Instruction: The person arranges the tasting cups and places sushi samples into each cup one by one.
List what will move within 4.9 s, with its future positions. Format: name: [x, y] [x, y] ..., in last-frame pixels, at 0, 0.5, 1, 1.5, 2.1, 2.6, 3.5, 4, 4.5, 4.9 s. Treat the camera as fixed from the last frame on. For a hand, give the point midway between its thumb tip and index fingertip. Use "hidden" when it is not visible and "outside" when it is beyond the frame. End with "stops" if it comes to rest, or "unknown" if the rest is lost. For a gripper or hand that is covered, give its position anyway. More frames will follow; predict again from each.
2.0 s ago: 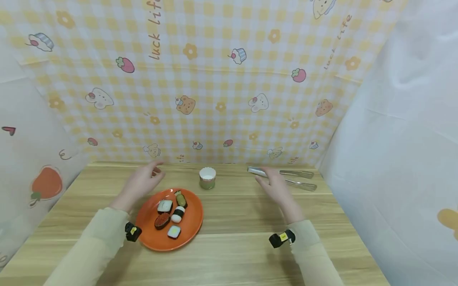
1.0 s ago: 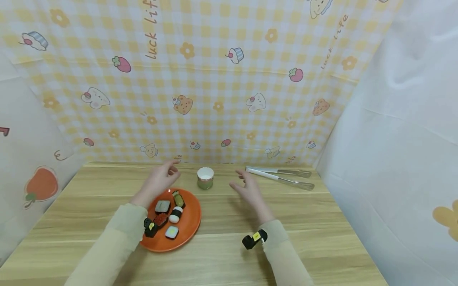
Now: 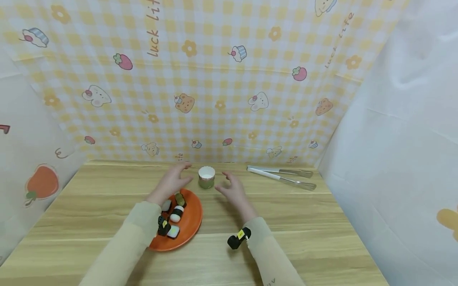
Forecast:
stack of paper cups with green outer cup: [207, 177] [207, 177] [207, 177] [207, 177] [208, 178] [209, 178] [215, 180] [218, 182] [220, 186] [222, 189]
left hand: [189, 171] [195, 172] [202, 173] [204, 174] [204, 176] [205, 177] [211, 182] [213, 188] [213, 193] [214, 196]
right hand: [216, 179] [212, 179] [210, 178] [206, 179] [207, 180] [208, 180] [213, 182] [216, 184] [219, 187] [221, 191]

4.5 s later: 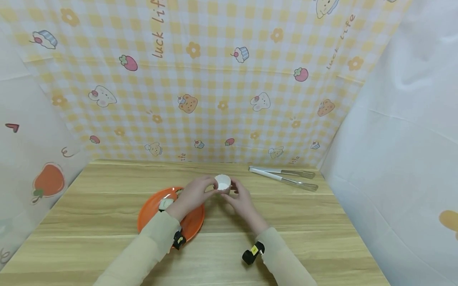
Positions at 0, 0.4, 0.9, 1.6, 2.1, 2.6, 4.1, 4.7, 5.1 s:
stack of paper cups with green outer cup: [223, 185] [224, 188] [228, 190] [229, 190] [230, 192] [232, 196] [242, 195] [246, 195] [246, 194]
white patterned paper cup: hidden hidden hidden hidden [230, 187] [230, 186] [222, 181] [218, 186] [218, 188]
right hand: [221, 187] [223, 190] [225, 192] [226, 193] [229, 194] [230, 195] [242, 196] [245, 197] [246, 197]

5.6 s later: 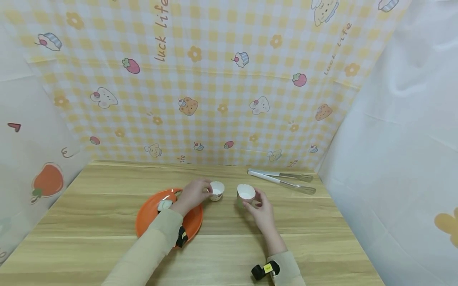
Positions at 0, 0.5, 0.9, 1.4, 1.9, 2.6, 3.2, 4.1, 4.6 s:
left hand: [210, 197] [209, 198] [209, 197] [211, 192] [218, 190] [227, 188] [233, 189] [238, 193] [238, 196]

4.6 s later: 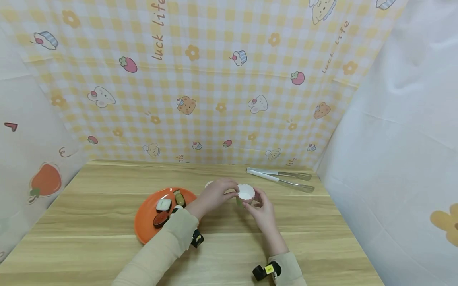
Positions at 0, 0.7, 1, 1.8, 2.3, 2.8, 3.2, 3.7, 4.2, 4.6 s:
stack of paper cups with green outer cup: [245, 195] [246, 196] [246, 196] [247, 198] [248, 199] [248, 200] [250, 200] [253, 200] stops
pink paper cup: hidden hidden hidden [247, 194] [248, 191] [248, 191] [248, 188] [243, 184] [240, 184] [238, 182]
left hand: [236, 195] [236, 197] [236, 197] [238, 197] [238, 193] [237, 193] [236, 191] [233, 188] [230, 188] [229, 186]
right hand: [245, 197] [245, 198] [245, 199] [246, 199] [247, 199] [248, 199] [249, 199] [252, 200] [254, 201] [256, 201]

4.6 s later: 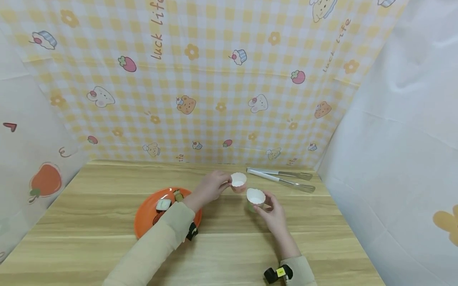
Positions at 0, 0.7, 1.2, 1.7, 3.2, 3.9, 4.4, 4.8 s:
pink paper cup: [238, 182] [236, 186] [233, 188] [232, 189] [235, 194] stops
left hand: [229, 186] [227, 190] [226, 191] [225, 192] [226, 193] [231, 189] [237, 189] [242, 190]

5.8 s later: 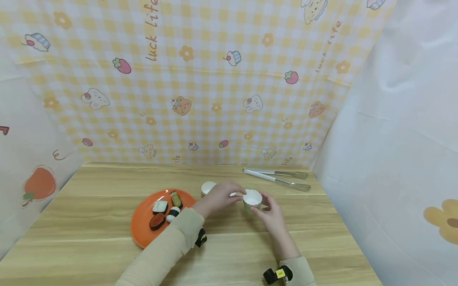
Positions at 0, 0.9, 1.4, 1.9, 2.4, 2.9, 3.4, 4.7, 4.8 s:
stack of paper cups with green outer cup: [252, 201] [252, 201] [252, 203] [251, 205] [252, 205] [253, 206] [254, 206] [257, 212] [257, 212]
right hand: [252, 201] [252, 202] [253, 203] [252, 205] [252, 206] [253, 207] [253, 206] [257, 210] [257, 210]

